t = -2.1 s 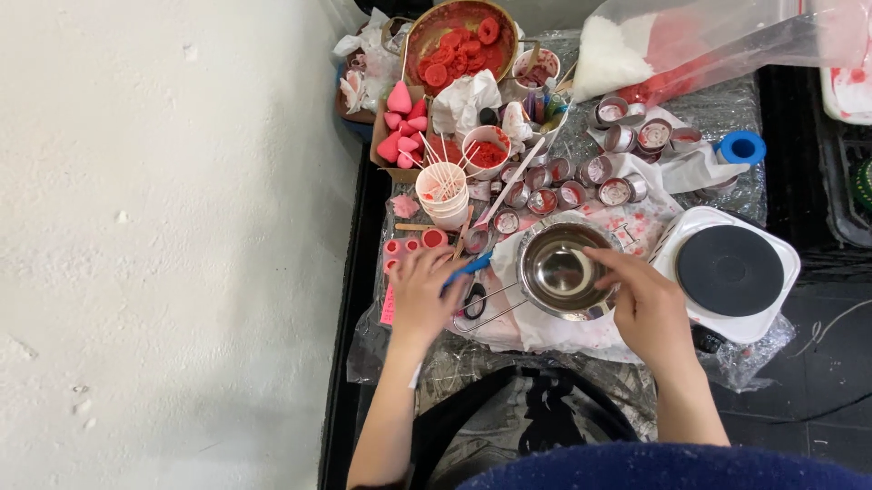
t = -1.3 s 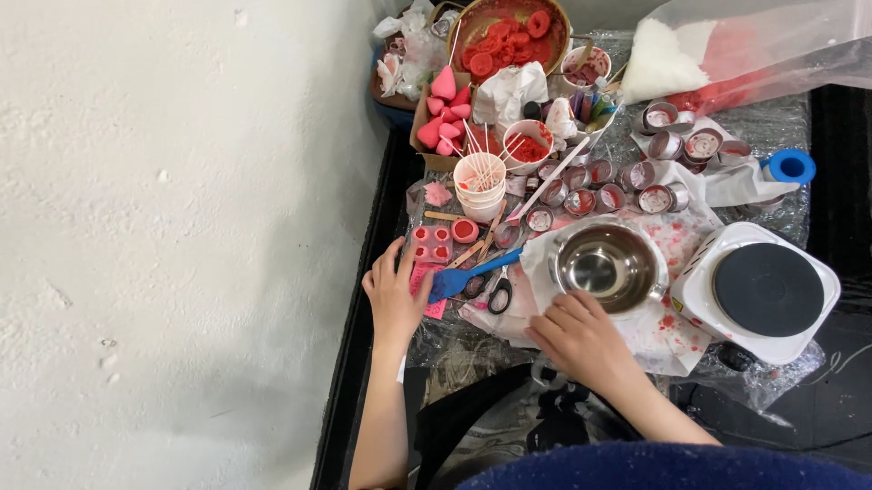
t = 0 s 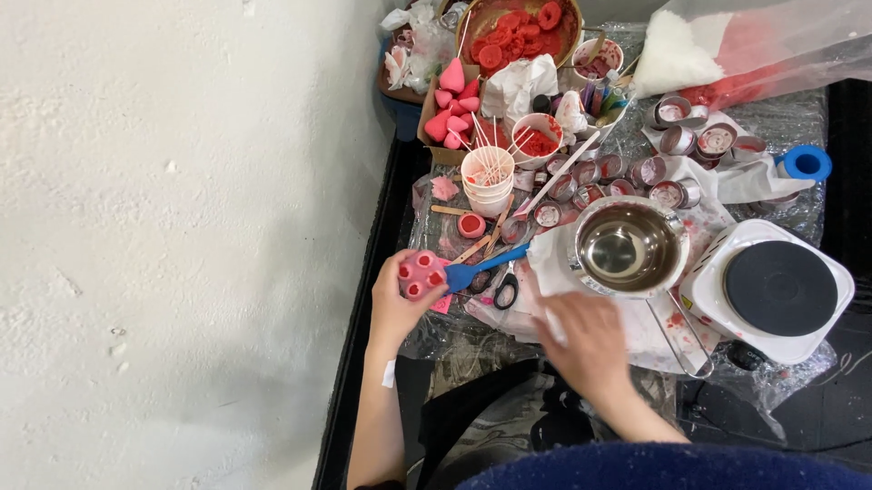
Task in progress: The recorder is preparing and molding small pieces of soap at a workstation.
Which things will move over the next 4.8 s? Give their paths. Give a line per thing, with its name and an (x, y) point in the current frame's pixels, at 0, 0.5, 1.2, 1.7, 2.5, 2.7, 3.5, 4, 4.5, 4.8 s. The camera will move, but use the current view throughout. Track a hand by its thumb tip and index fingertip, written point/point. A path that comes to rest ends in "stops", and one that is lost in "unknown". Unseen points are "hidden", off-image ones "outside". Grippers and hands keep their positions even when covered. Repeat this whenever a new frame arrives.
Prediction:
pink four-cavity silicone mold: (421, 274) (410, 275) (435, 272) (442, 270) (532, 260) (532, 261) (534, 278) (526, 274) (516, 273) (483, 260)
left hand: (444, 287)/(414, 254) (425, 289)/(389, 250) (451, 287)/(425, 251) (458, 282)/(431, 248) (537, 290)/(506, 224) (540, 290)/(500, 220) (509, 278)/(516, 248) (509, 282)/(514, 254) (493, 273)/(498, 252) (454, 262)/(461, 240)
right hand: (535, 321)/(544, 298) (481, 299)/(482, 288) (494, 247)/(494, 245) (513, 239)/(514, 230) (567, 287)/(570, 272) (564, 290)/(569, 276) (540, 310)/(562, 262) (579, 296)/(583, 281) (577, 293)/(575, 276) (552, 297)/(555, 271)

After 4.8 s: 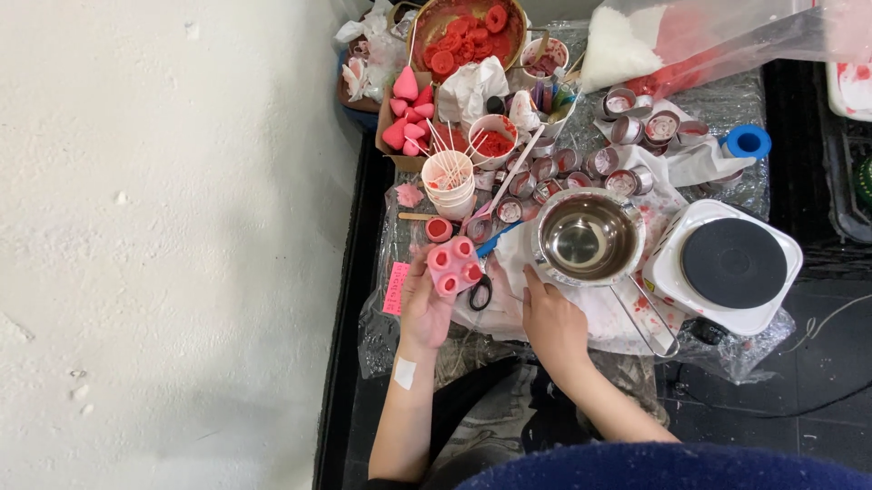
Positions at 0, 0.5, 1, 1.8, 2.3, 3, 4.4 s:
pink four-cavity silicone mold: (454, 265) (431, 268) (403, 269) (426, 276) (435, 276) (390, 296) (412, 248)
thin white stick: hidden hidden hidden (510, 122) (516, 123) (473, 262) (477, 271)
left hand: (427, 270)/(432, 248) (406, 274)/(410, 254) (383, 278)/(386, 256) (404, 282)/(407, 263) (412, 279)/(418, 261) (391, 304)/(380, 278) (405, 239)/(394, 219)
right hand: (528, 295)/(529, 269) (518, 286)/(525, 289) (525, 289)/(526, 287) (494, 134)/(519, 124) (512, 132)/(520, 117) (482, 273)/(479, 259) (481, 288)/(482, 278)

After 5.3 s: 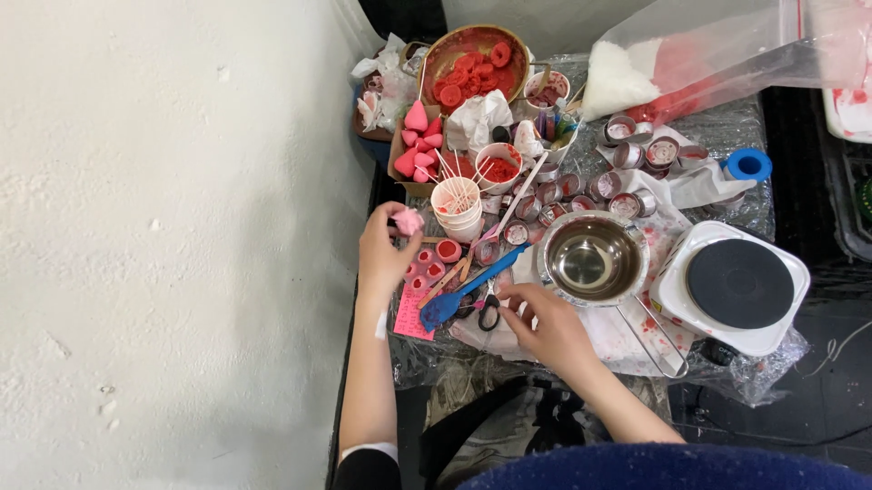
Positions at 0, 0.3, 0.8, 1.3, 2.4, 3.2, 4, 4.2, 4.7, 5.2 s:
pale pink flower-shaped soap piece: (407, 220) (558, 259) (597, 251) (549, 246) (587, 228) (597, 212) (616, 227) (612, 233) (596, 257) (597, 262)
small aluminium tealight cup: hidden (576, 258) (616, 251) (564, 252) (602, 231) (602, 222) (616, 238) (610, 245) (613, 260) (615, 264)
left hand: (419, 232)/(402, 209) (566, 281)/(556, 236) (595, 280)/(587, 225) (430, 278)/(430, 273) (494, 165)/(490, 169) (584, 228)/(589, 216) (500, 163)/(499, 159) (545, 196)/(555, 160) (598, 279)/(625, 240) (603, 284)/(609, 246)
right hand: (502, 313)/(501, 295) (594, 264)/(581, 242) (625, 257)/(616, 239) (577, 251)/(568, 240) (612, 238)/(612, 221) (618, 230)/(614, 231) (645, 236)/(630, 230) (635, 246)/(634, 246) (621, 269)/(618, 250) (622, 268)/(620, 250)

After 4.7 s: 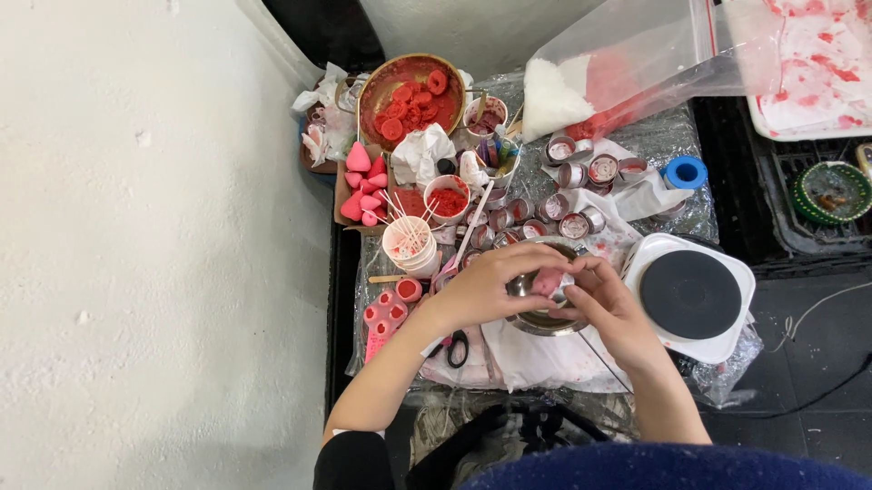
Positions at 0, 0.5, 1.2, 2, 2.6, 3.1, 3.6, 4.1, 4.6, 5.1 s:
pale pink flower-shaped soap piece: (548, 282) (550, 286) (552, 284) (553, 277) (554, 303) hidden hidden hidden hidden hidden
small aluminium tealight cup: (563, 286) (567, 287) (564, 279) (580, 266) (582, 268) (581, 264) (585, 265) (578, 269) (579, 265) (570, 266)
left hand: (549, 309)/(569, 267) (556, 312)/(556, 274) (556, 302)/(551, 269) (553, 294)/(539, 267) (558, 309)/(553, 289) (564, 298)/(556, 292) (555, 297)/(550, 291) (573, 295)/(573, 268) (563, 290)/(563, 280) (567, 293)/(555, 276)
right hand: (574, 291)/(568, 271) (575, 289)/(571, 270) (572, 287)/(571, 265) (588, 278)/(591, 254) (597, 274)/(592, 252) (596, 274)/(594, 251) (608, 268)/(597, 248) (598, 271)/(585, 249) (597, 270)/(588, 249) (576, 282)/(580, 257)

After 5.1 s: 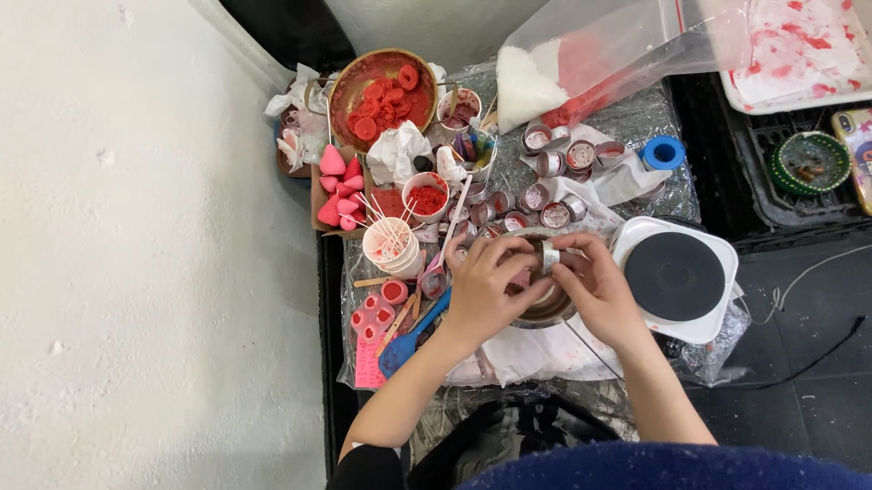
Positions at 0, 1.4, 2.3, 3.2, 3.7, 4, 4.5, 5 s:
small aluminium tealight cup: (548, 256) (536, 264) (495, 264) hidden hidden hidden hidden hidden
left hand: (546, 282)/(534, 267) (534, 291)/(527, 242) (501, 285)/(493, 246) (488, 201)/(503, 156) (453, 319)/(455, 297) (440, 337)/(436, 315) (446, 327)/(439, 307) (490, 311)/(478, 291)
right hand: (556, 271)/(558, 245) (540, 286)/(541, 269) (469, 206)/(468, 197) (554, 266)/(555, 256) (519, 282)/(525, 276) (518, 274)/(534, 271) (522, 282)/(528, 276) (532, 271)/(538, 268)

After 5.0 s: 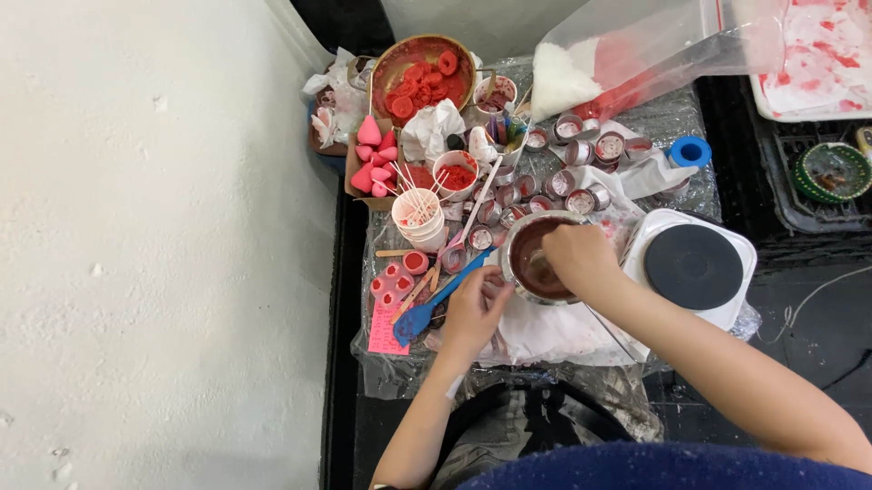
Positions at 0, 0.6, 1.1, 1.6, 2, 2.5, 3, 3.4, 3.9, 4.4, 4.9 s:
blue silicone spatula: (437, 299) (437, 299) (437, 299) (437, 299) (437, 299) (437, 299) (437, 299) (437, 299) (437, 299) (437, 299) (416, 304)
steel melting pot with wire handle: (550, 257) (541, 276) (534, 277) (534, 277) (526, 272) (683, 256) (702, 270) (701, 270) (697, 263) stops
left hand: (513, 291)/(502, 270) (514, 312)/(499, 315) (496, 322)/(490, 324) (447, 310)/(454, 296) (469, 313)/(466, 300) (487, 312)/(484, 299) (491, 312)/(489, 298) (464, 309)/(467, 303) (412, 313)/(408, 305) (389, 335)/(392, 320) (406, 342)/(392, 323)
right hand: (554, 261)/(560, 259) (539, 287)/(532, 281) (570, 276)/(565, 268) (587, 303)/(587, 267) (566, 324)/(580, 291) (720, 328)/(755, 313) (755, 334)/(790, 316) (746, 302)/(748, 295) (623, 298)/(628, 297) (484, 281)/(472, 259) (475, 272)/(466, 252)

